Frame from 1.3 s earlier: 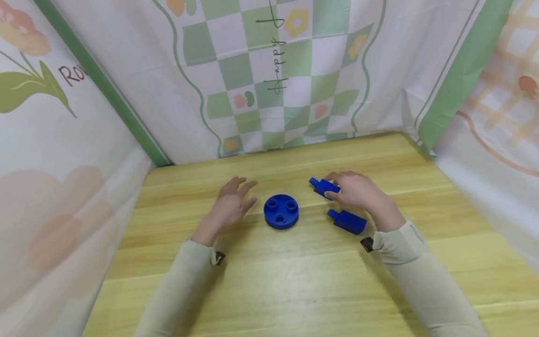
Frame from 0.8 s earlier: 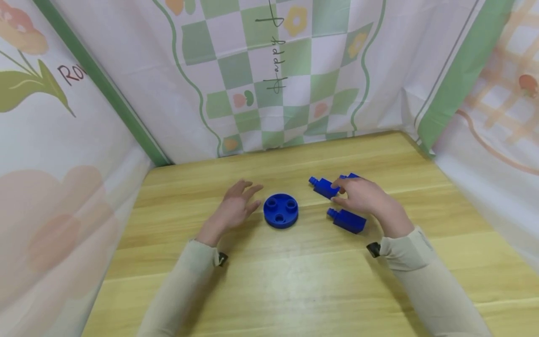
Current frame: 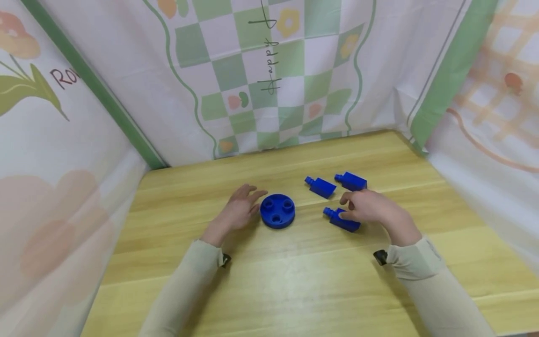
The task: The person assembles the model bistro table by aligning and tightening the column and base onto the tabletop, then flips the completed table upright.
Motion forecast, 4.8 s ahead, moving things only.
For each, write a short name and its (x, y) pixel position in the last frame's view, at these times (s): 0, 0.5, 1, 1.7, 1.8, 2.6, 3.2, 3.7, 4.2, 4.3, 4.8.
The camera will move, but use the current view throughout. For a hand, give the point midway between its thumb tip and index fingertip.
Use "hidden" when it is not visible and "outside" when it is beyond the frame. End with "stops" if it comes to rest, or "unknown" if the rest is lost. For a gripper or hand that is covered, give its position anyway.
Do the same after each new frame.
blue square table leg with threaded tip: (343, 219) (342, 218) (343, 219) (334, 206) (332, 204) (321, 194) (310, 195) (294, 198) (286, 201) (285, 201) (280, 207)
right hand: (351, 210) (357, 221) (361, 222) (349, 205) (348, 202) (337, 189) (322, 190) (306, 192) (295, 199) (293, 200) (285, 204)

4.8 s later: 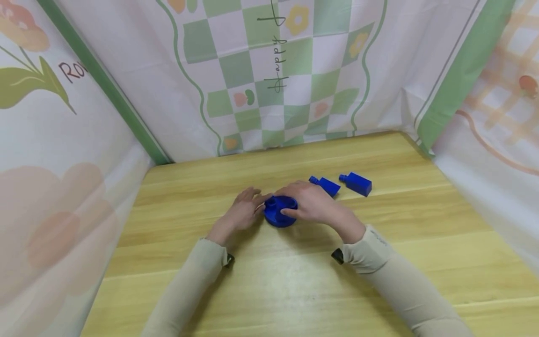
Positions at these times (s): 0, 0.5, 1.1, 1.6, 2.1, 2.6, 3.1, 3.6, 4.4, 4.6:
blue square table leg with threaded tip: (285, 206) (277, 206) (278, 205) (282, 207) (281, 210) (275, 211) (272, 211) (273, 206) stops
right hand: (289, 204) (282, 202) (284, 201) (290, 204) (289, 207) (282, 209) (278, 208) (282, 204) (286, 202) (287, 204)

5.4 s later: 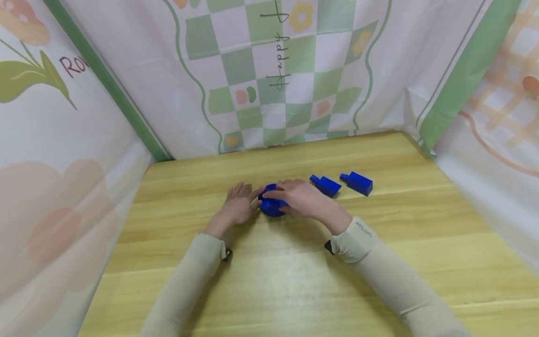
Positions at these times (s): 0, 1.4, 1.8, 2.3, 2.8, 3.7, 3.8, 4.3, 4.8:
blue square table leg with threaded tip: (274, 204) (274, 202) (273, 202) (272, 201) (271, 201) (269, 197) stops
right hand: (282, 204) (293, 197) (296, 197) (303, 195) (311, 193) (329, 185) (330, 186) (335, 184) (338, 184)

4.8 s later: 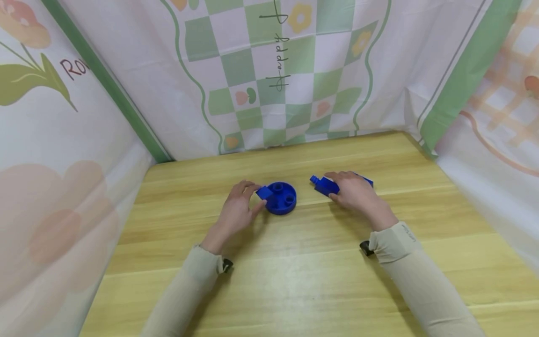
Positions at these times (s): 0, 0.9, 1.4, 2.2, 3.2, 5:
blue square table leg with threaded tip: (326, 186) (326, 187) (326, 184) (324, 175) (318, 178) (300, 190)
right hand: (339, 185) (343, 189) (342, 184) (339, 172) (331, 171) (309, 184)

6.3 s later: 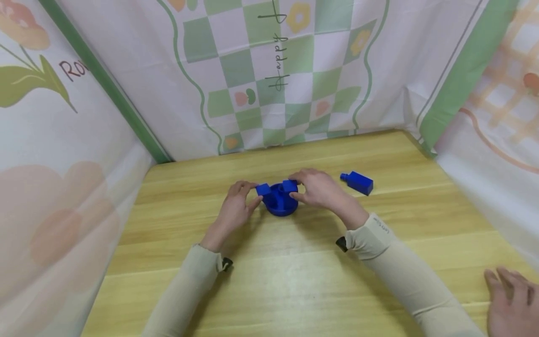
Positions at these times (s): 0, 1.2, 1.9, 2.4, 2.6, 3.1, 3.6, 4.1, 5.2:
right hand: (301, 187) (300, 194) (295, 194) (290, 191) (293, 191) (296, 190) (299, 193) (301, 198) (306, 190)

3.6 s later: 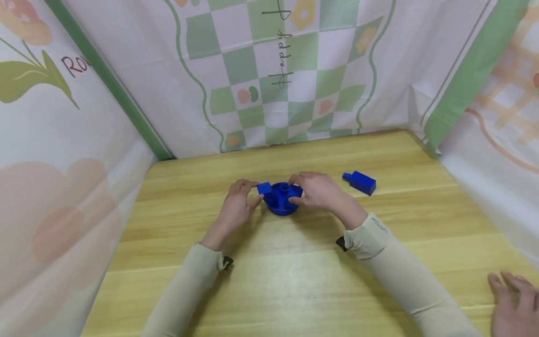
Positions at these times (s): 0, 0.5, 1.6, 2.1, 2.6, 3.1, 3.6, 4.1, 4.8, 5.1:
blue square table leg with threaded tip: (267, 193) (267, 193) (267, 191) (267, 190) (266, 187) (267, 184) (266, 185) (266, 183) (266, 182) hidden
left hand: (272, 189) (272, 189) (271, 187) (274, 187) (273, 185) (272, 181) (270, 192) (287, 200) (291, 196) unknown
right hand: (302, 193) (304, 197) (309, 189) (311, 188) (313, 189) (314, 189) stops

